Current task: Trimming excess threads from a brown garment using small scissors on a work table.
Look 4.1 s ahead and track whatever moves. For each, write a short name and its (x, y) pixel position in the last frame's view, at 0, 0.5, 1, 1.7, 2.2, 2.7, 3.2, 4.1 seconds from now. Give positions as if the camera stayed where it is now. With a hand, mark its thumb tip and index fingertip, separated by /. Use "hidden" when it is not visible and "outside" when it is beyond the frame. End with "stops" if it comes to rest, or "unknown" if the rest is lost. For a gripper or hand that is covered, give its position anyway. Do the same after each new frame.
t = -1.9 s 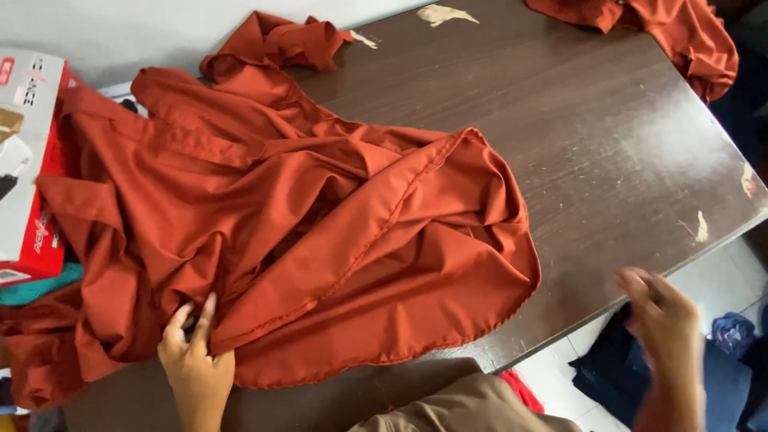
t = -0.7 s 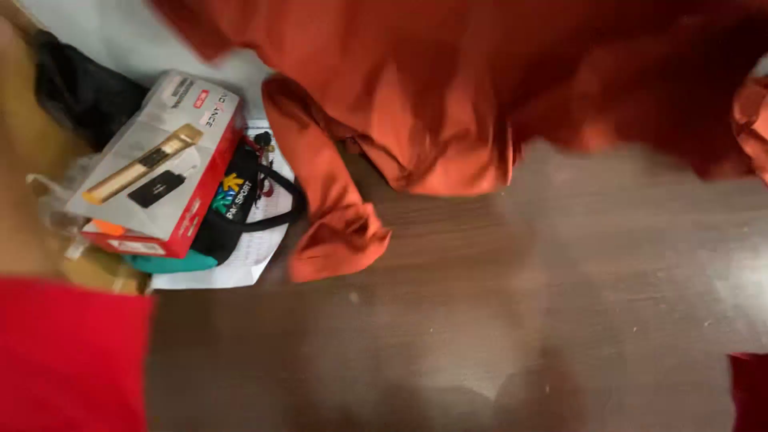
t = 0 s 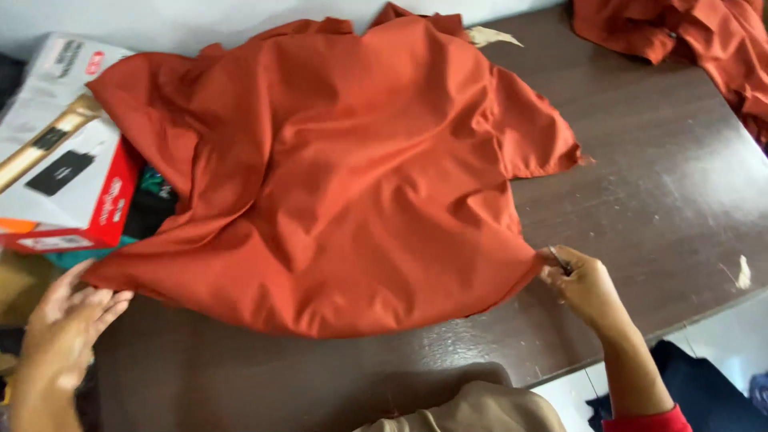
rust-brown garment: (336, 180) (352, 178) (354, 169) (369, 185) (365, 197) (356, 203) (366, 199) (355, 195)
small thread scissors: (560, 262) (504, 218) (537, 254) (555, 240) (471, 321) (489, 313) (506, 305) (371, 321)
left hand: (101, 288)/(97, 260) (304, 233)/(300, 208) (418, 285)/(422, 247) (306, 324)/(302, 291) (332, 344)/(334, 321) (336, 363)/(340, 340) (276, 364)/(283, 349) (265, 360)/(254, 334)
right hand: (545, 271)/(534, 262) (492, 221)/(486, 214) (520, 253)/(513, 239) (559, 253)/(551, 217) (455, 326)/(454, 309) (591, 381)/(590, 390) (497, 305)/(490, 282) (358, 323)/(348, 314)

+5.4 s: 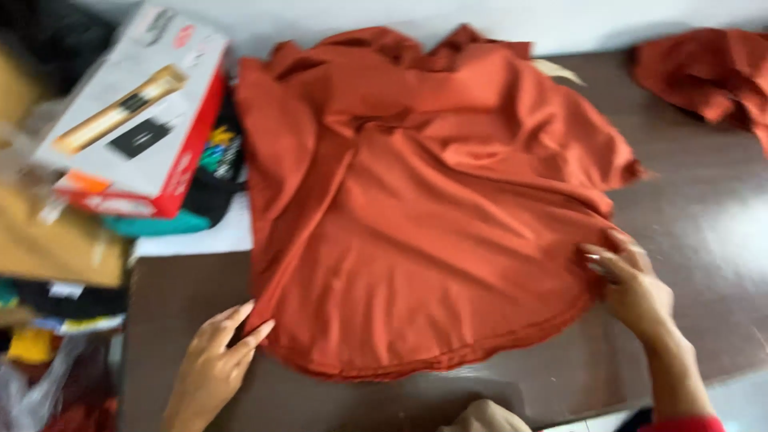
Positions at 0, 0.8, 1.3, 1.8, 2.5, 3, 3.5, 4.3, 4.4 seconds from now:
rust-brown garment: (426, 198) (429, 209) (440, 203) (403, 221) (395, 214) (355, 201) (352, 216) (363, 212) (369, 213)
small thread scissors: (600, 266) (624, 270) (646, 284) (524, 335) (614, 317) (532, 328) (509, 340) (513, 388) (512, 388)
left hand: (250, 341)/(271, 322) (227, 327)/(233, 324) (243, 341)/(235, 319) (370, 328)/(369, 285) (392, 316)/(395, 270) (275, 242)/(291, 209) (432, 370)/(452, 352) (467, 355)/(469, 362) (474, 347)/(477, 351)
right hand: (611, 284)/(586, 249) (599, 271)/(631, 291) (619, 286)/(618, 287) (510, 338)/(505, 331) (607, 317)/(600, 304) (523, 336)/(511, 315) (493, 347)/(489, 340) (516, 380)/(490, 396) (514, 381)/(490, 397)

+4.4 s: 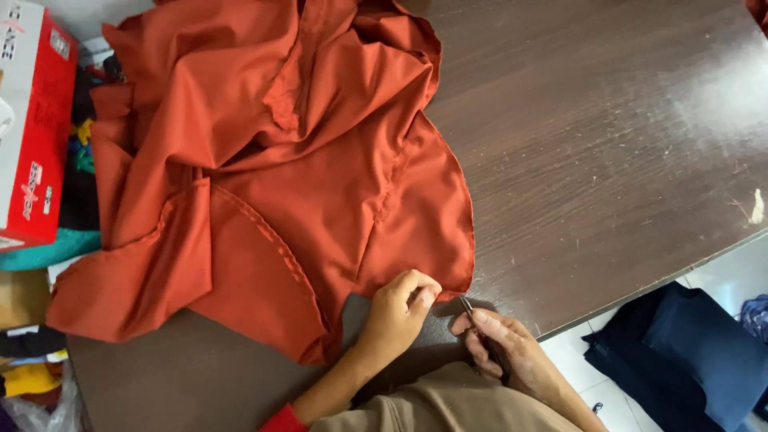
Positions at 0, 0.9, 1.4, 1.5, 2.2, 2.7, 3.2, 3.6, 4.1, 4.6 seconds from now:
rust-brown garment: (282, 174) (285, 171) (289, 172) (290, 172) (287, 178) (287, 175) (289, 176) (300, 174) (294, 168) (294, 168)
small thread scissors: (475, 319) (469, 313) (495, 282) (499, 316) (475, 340) (472, 335) (480, 325) (687, 341) (474, 277) (388, 281)
left hand: (429, 289)/(434, 291) (443, 289)/(444, 291) (438, 315)/(447, 315) (439, 308)/(442, 313) (445, 309)/(446, 320) (447, 310)/(451, 321) (434, 301)/(456, 301) (440, 312)/(457, 294) (536, 367)/(531, 360) (355, 301)/(352, 304)
right hand: (475, 312)/(455, 333) (470, 304)/(460, 327) (490, 284)/(464, 297) (502, 289)/(462, 319) (469, 322)/(453, 357) (466, 317)/(454, 355) (457, 311)/(457, 314) (658, 341)/(690, 311) (445, 278)/(434, 267) (379, 295)/(371, 252)

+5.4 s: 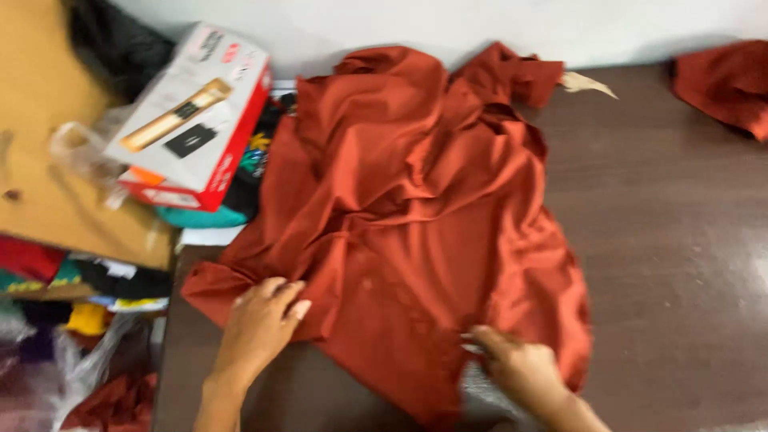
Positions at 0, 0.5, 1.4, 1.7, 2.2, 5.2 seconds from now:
rust-brown garment: (402, 228) (533, 212) (529, 218) (545, 207) (602, 242) (503, 37)
left hand: (306, 306)/(303, 284) (319, 309)/(325, 292) (465, 338)/(481, 327) (363, 242)/(377, 233) (415, 274)/(420, 263) (162, 128)/(174, 135)
right hand: (483, 358)/(476, 332) (637, 308)/(626, 289) (558, 374)/(557, 342) (608, 376)/(611, 359) (480, 349)/(507, 296) outside

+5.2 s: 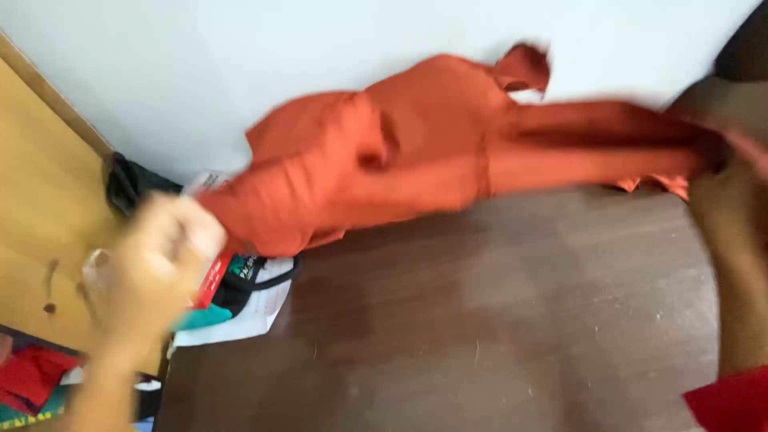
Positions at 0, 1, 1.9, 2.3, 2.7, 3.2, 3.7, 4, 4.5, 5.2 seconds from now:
rust-brown garment: (408, 156) (375, 262) (372, 254) (362, 266) (374, 265) (374, 268) (374, 268) (375, 269) (381, 260) (381, 260)
small thread scissors: hidden (690, 331) (693, 348) (665, 300) (500, 384) (589, 390) (546, 399) (515, 391) (652, 421) outside
left hand: (202, 233)/(208, 237) (353, 383)/(356, 358) (405, 384)/(405, 342) (382, 365)/(377, 323) (453, 363)/(458, 344) (454, 382)/(451, 340) (470, 405)/(461, 353) (466, 409)/(470, 361) (445, 406)/(445, 353) (440, 404)/(439, 352)
right hand: (695, 201)/(637, 135) (682, 341)/(689, 318) (661, 351)/(668, 362) (648, 303)/(642, 294) (489, 390)/(503, 378) (562, 396)/(560, 404) (524, 395)/(526, 397) (526, 407)/(517, 387) (627, 424)/outside outside

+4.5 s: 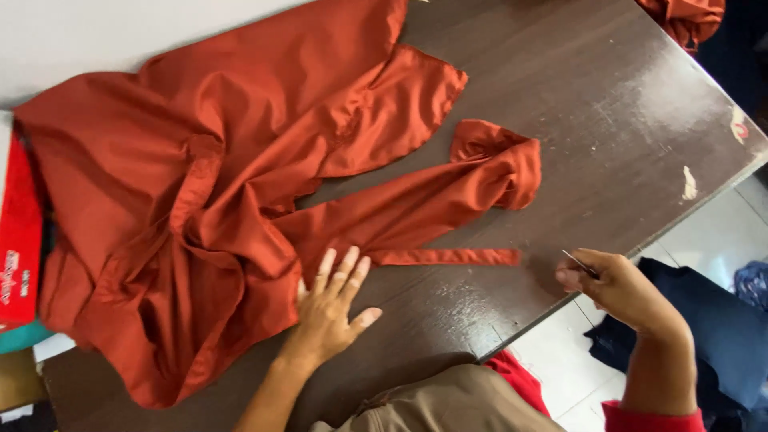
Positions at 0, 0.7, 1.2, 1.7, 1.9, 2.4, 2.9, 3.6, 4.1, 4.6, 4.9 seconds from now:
rust-brown garment: (246, 192) (246, 192) (246, 192) (246, 192) (239, 183) (222, 193) (220, 191) (222, 192) (218, 194) (220, 189) (214, 187)
small thread scissors: (581, 264) (574, 368) (477, 331) (557, 218) (504, 211) (438, 257) (442, 316) (416, 291) (462, 308) (447, 309) (428, 295)
left hand: (381, 314)/(368, 261) (375, 313)/(362, 261) (372, 312)/(360, 260) (365, 310)/(355, 260) (316, 293)/(300, 252) (386, 291)/(396, 287) (381, 282)/(366, 292) (389, 289)/(395, 293) (387, 297)/(384, 294) (364, 311)/(365, 304) (349, 326)/(357, 318)
right hand: (557, 273)/(566, 288) (553, 367)/(572, 373) (487, 328)/(461, 303) (534, 220)/(532, 204) (478, 218)/(502, 231) (410, 274)/(420, 292) (428, 323)/(427, 324) (415, 299)/(422, 298) (427, 299)/(430, 287) (412, 305)/(418, 310) (398, 293)/(391, 284)

